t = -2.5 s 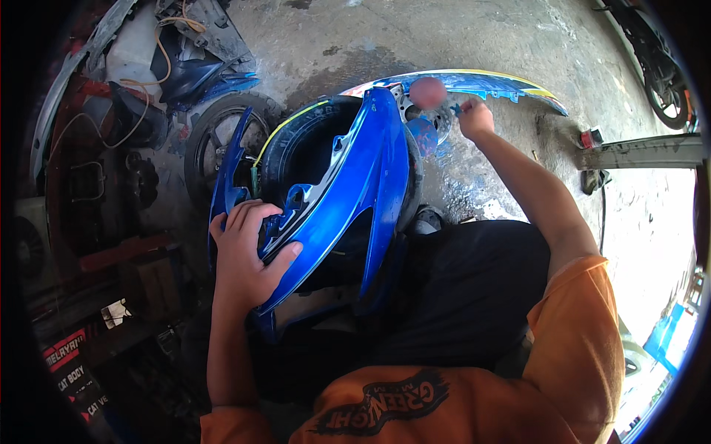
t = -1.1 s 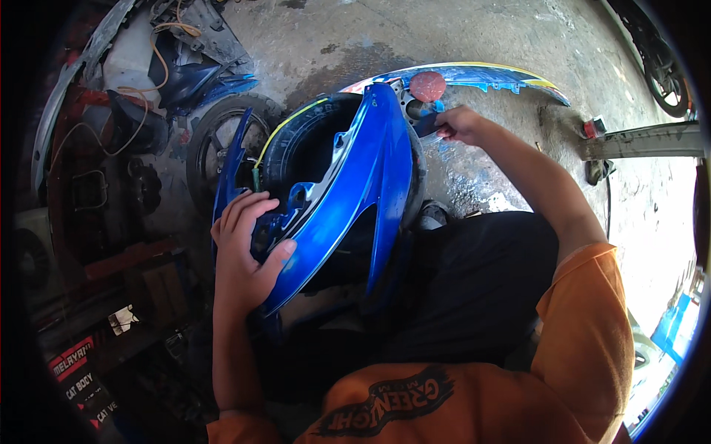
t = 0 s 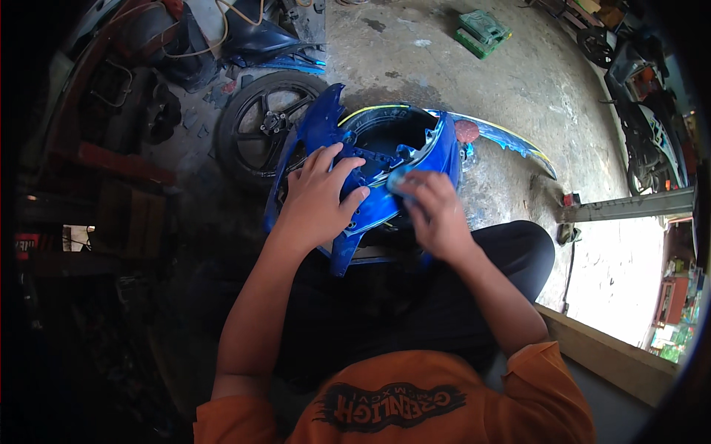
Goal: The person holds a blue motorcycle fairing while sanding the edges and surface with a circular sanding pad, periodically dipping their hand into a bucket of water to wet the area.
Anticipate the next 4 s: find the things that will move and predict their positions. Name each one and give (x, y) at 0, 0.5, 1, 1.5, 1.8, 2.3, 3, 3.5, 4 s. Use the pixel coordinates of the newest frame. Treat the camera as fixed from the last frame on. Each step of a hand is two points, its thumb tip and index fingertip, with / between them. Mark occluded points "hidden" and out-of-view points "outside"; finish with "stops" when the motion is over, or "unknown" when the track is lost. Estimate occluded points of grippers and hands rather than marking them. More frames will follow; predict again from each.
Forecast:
round blue sanding pad: (400, 182) (438, 176) (475, 163) (398, 206) (397, 202) (387, 206) (395, 201) (428, 169) (374, 242)
right hand: (411, 205)/(402, 186) (440, 187)/(439, 170) (481, 166)/(477, 140) (422, 218)/(403, 202) (419, 216)/(400, 200) (414, 218)/(390, 207) (426, 207)/(398, 196) (440, 193)/(425, 169) (390, 259)/(367, 241)

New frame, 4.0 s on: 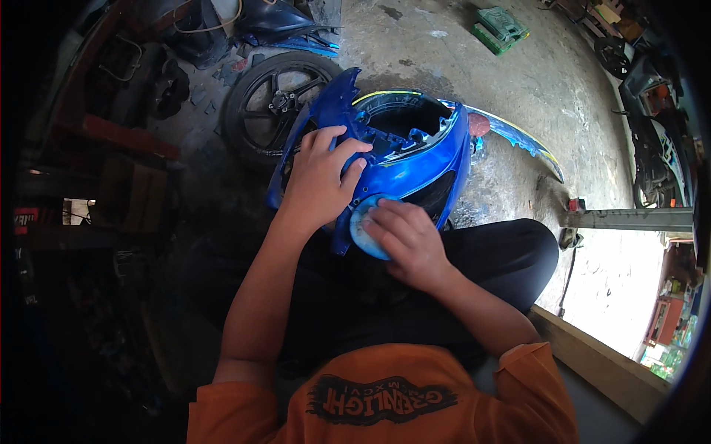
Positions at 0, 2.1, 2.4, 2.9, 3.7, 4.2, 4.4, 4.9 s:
blue motorcycle fairing: hidden (376, 174) (376, 173) (376, 173) (378, 170) (381, 168) (379, 166) (378, 158)
round blue sanding pad: (375, 226) (410, 196) (374, 211) (376, 206) (380, 199) (429, 166) (414, 170) (408, 165)
right hand: (391, 246)/(369, 225) (412, 204)/(410, 190) (388, 227)/(380, 212) (391, 220)/(382, 205) (400, 210)/(388, 191) (431, 178)/(429, 159) (421, 184)/(412, 166) (414, 173)/(409, 157)

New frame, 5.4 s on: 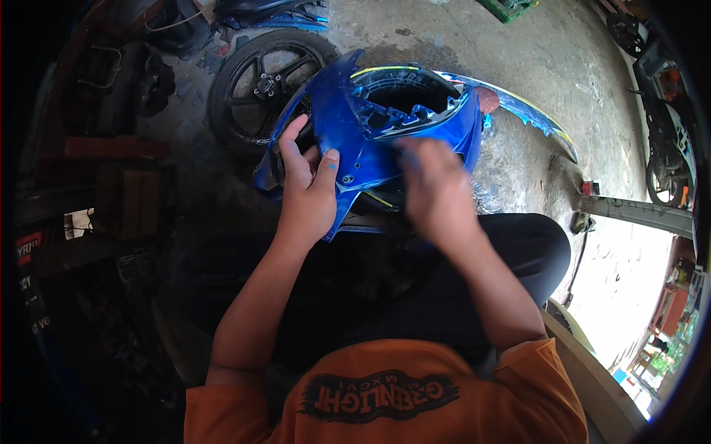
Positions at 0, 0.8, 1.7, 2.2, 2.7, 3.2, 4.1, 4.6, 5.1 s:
blue motorcycle fairing: (364, 152) (365, 151) (364, 150) (367, 150) (362, 150) (366, 149) (366, 149) (362, 145) (349, 161)
round blue sanding pad: (404, 153) (403, 154) (428, 127) (404, 155) (419, 143) (410, 146) (418, 139) (384, 174) (413, 148)
left hand: (331, 152)/(306, 120) (333, 151)/(312, 117) (329, 151)/(314, 115) (332, 152)/(319, 116) (330, 154)/(315, 117) (332, 154)/(317, 117) (332, 154)/(317, 117) (334, 154)/(309, 116) (314, 181)/(267, 139)
right hand: (411, 164)/(404, 150) (414, 168)/(408, 154) (428, 145)/(422, 124) (416, 171)/(411, 154) (426, 164)/(418, 142) (424, 161)/(419, 142) (437, 163)/(426, 136) (413, 199)/(388, 172) (427, 174)/(418, 147)

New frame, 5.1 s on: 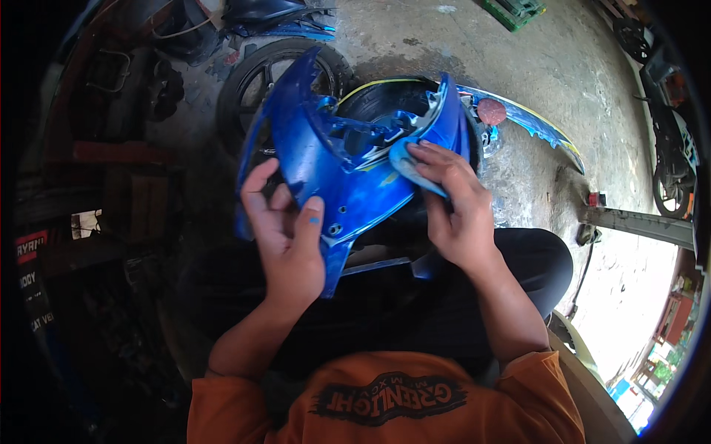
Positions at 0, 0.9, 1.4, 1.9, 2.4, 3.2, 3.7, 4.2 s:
blue motorcycle fairing: (351, 181) (365, 172) (369, 177) (364, 172) (369, 172) (368, 170) (369, 172) (369, 165)
round blue sanding pad: (416, 166) (394, 190) (438, 160) (385, 198) (432, 158) (381, 206) (455, 150) (386, 196)
left hand: (317, 201)/(270, 158) (336, 176)/(353, 169) stops
right hand: (429, 193)/(420, 167) (420, 208)/(405, 177) (456, 180)/(448, 166) (414, 215)/(399, 197) (454, 180)/(442, 147) (424, 228)/(398, 205) (470, 180)/(460, 148) (423, 211)/(398, 179)

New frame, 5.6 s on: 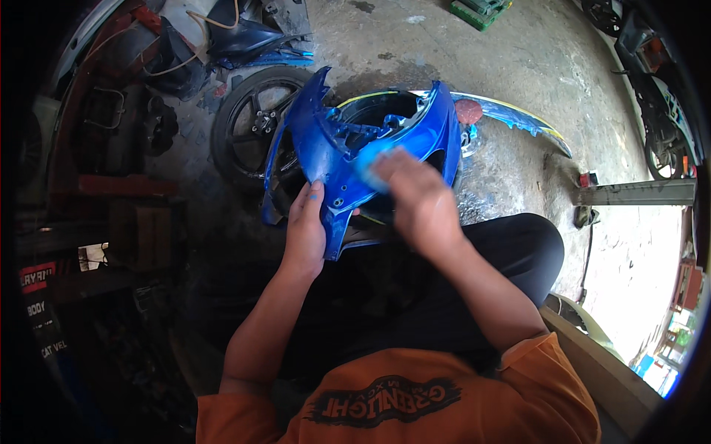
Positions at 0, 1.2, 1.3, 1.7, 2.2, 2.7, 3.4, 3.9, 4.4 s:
round blue sanding pad: (379, 165) (370, 176) (363, 183) (358, 191) (405, 147) (414, 137) (428, 129) (347, 199) (402, 137)
right hand: (401, 189)/(377, 169) (391, 201)/(368, 180) (391, 206)/(364, 186) (387, 215)/(360, 198) (424, 173)/(407, 152) (428, 162)/(414, 141) (439, 154)/(426, 137) (380, 226)/(350, 204) (426, 157)/(409, 141)

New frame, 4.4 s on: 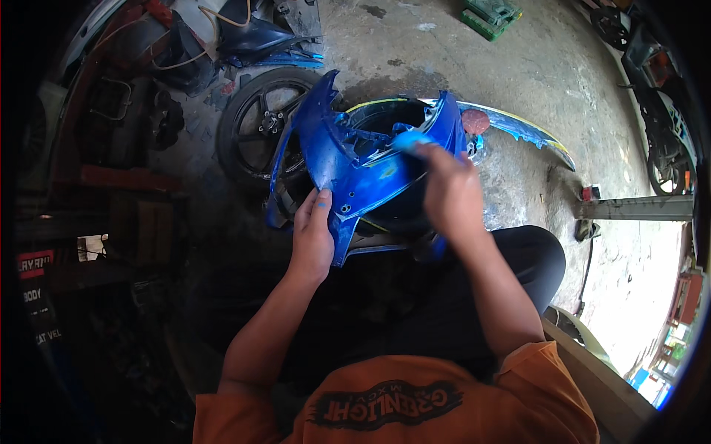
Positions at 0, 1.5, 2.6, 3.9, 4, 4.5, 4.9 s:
round blue sanding pad: (412, 145) (416, 172) (381, 182) (392, 172) (367, 191) (443, 138) (412, 161)
right hand: (435, 166)/(419, 150) (444, 181)/(435, 168) (408, 197)/(395, 185) (411, 194)/(394, 176) (396, 209)/(373, 191) (452, 157)/(441, 139) (431, 184)/(416, 163)

